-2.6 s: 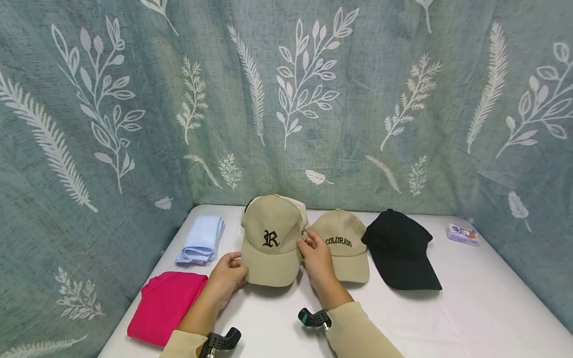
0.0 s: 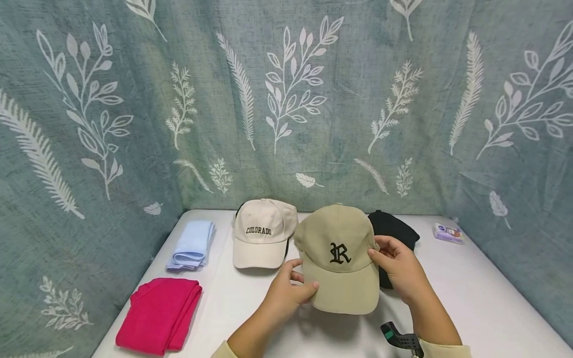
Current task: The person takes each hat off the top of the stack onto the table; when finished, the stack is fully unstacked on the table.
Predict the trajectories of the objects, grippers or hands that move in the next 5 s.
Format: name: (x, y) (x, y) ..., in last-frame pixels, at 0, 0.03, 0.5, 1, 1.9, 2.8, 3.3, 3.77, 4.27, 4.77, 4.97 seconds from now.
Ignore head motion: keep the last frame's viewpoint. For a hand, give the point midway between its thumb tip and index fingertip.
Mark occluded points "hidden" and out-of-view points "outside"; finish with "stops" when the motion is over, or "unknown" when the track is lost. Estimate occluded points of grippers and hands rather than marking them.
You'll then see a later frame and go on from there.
khaki cap with black gothic R: (338, 257) (340, 257) (361, 262) (386, 270) (417, 287) (442, 314) (430, 313) (428, 312) (429, 311) (432, 313) (430, 309)
left hand: (317, 268) (318, 268) (336, 272) (359, 280) (389, 294) (412, 337) (405, 338) (403, 337) (401, 338) (401, 336) (396, 327)
right hand: (372, 241) (373, 242) (394, 248) (416, 255) (442, 274) (465, 289) (453, 294) (450, 293) (454, 291) (466, 290) (470, 282)

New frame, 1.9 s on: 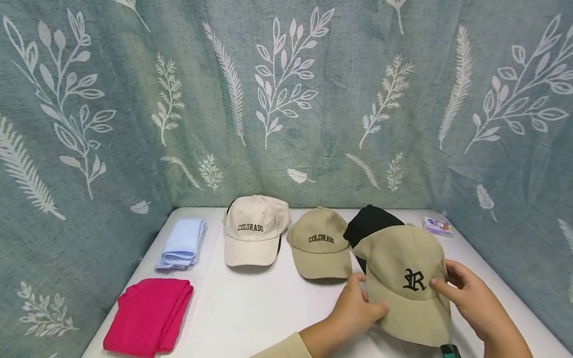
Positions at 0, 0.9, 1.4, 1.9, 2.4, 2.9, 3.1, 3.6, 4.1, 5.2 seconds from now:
khaki cap with black gothic R: (408, 280) (432, 306) (421, 305) (419, 304) (420, 304) (422, 306) (420, 300) stops
left hand: (381, 288) (404, 329) (396, 330) (394, 329) (393, 330) (393, 328) (388, 320) (359, 305) (331, 293) (270, 266)
right hand: (432, 266) (454, 280) (442, 285) (439, 284) (443, 283) (455, 281) (458, 273) (424, 251) (359, 251) (306, 245)

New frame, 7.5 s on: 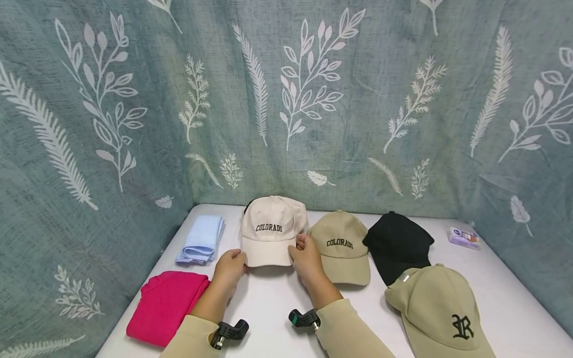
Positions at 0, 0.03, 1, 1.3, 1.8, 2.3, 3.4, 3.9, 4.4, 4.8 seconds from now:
cream COLORADO cap: (270, 231) (270, 231) (268, 236) (268, 239) (270, 245) (272, 249) (303, 261) (321, 271) (338, 282) (340, 294)
left hand: (251, 248) (251, 249) (250, 251) (249, 252) (255, 255) (259, 260) (286, 275) (301, 285) (316, 296) (318, 304)
right hand: (299, 238) (299, 238) (299, 235) (299, 237) (300, 241) (304, 243) (333, 254) (352, 264) (368, 276) (369, 290)

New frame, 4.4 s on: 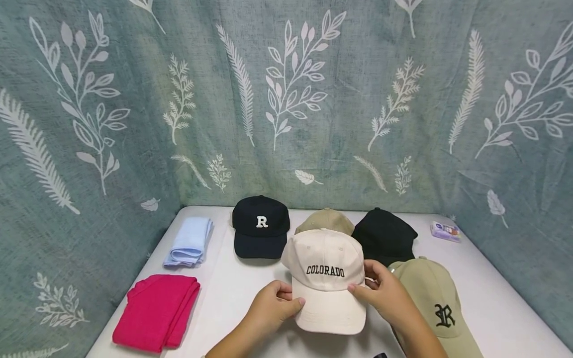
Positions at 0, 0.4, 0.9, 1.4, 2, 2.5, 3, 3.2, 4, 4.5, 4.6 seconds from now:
cream COLORADO cap: (326, 277) (330, 289) (334, 294) (336, 298) (338, 299) (336, 300) (313, 303) stops
left hand: (305, 293) (307, 300) (309, 302) (313, 305) (311, 304) (308, 302) (305, 300) (298, 295) (250, 260) (242, 248) (241, 246)
right hand: (355, 270) (356, 284) (356, 291) (361, 296) (360, 289) (364, 275) (357, 256) (344, 252) (309, 230) (296, 223) (294, 223)

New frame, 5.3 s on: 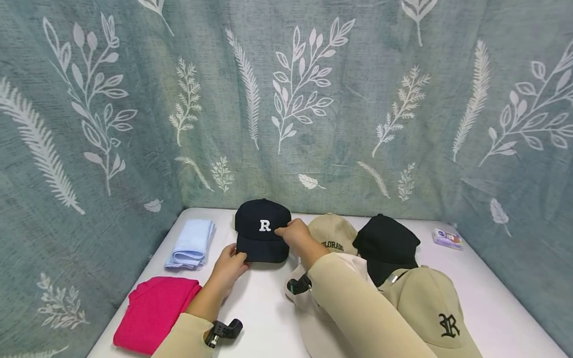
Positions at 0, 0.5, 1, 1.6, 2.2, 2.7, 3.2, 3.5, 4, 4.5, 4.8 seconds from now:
navy cap with white R: (263, 231) (263, 231) (262, 231) (262, 232) (257, 233) (255, 236) (253, 240) (252, 245) (250, 257) (249, 269) (252, 280)
left hand: (249, 246) (249, 246) (249, 246) (248, 248) (244, 250) (243, 255) (241, 259) (240, 262) (241, 269) (239, 276) (242, 283)
right hand: (289, 226) (290, 229) (289, 231) (287, 230) (283, 228) (282, 228) (281, 233) (281, 235) (279, 246) (280, 257) (281, 266)

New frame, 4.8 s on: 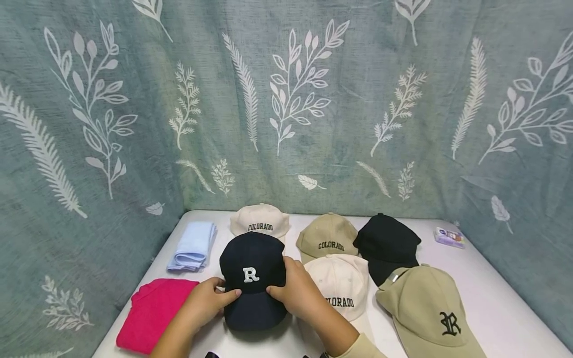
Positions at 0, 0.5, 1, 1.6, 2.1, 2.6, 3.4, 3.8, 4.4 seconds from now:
navy cap with white R: (252, 280) (251, 292) (251, 298) (252, 302) stops
left hand: (243, 284) (243, 289) (242, 294) (241, 298) (240, 301) (232, 284) (233, 245) (239, 237) (249, 230)
right hand: (281, 267) (281, 282) (279, 292) (284, 289) (285, 288) (291, 260) (294, 228) (294, 225) (289, 233)

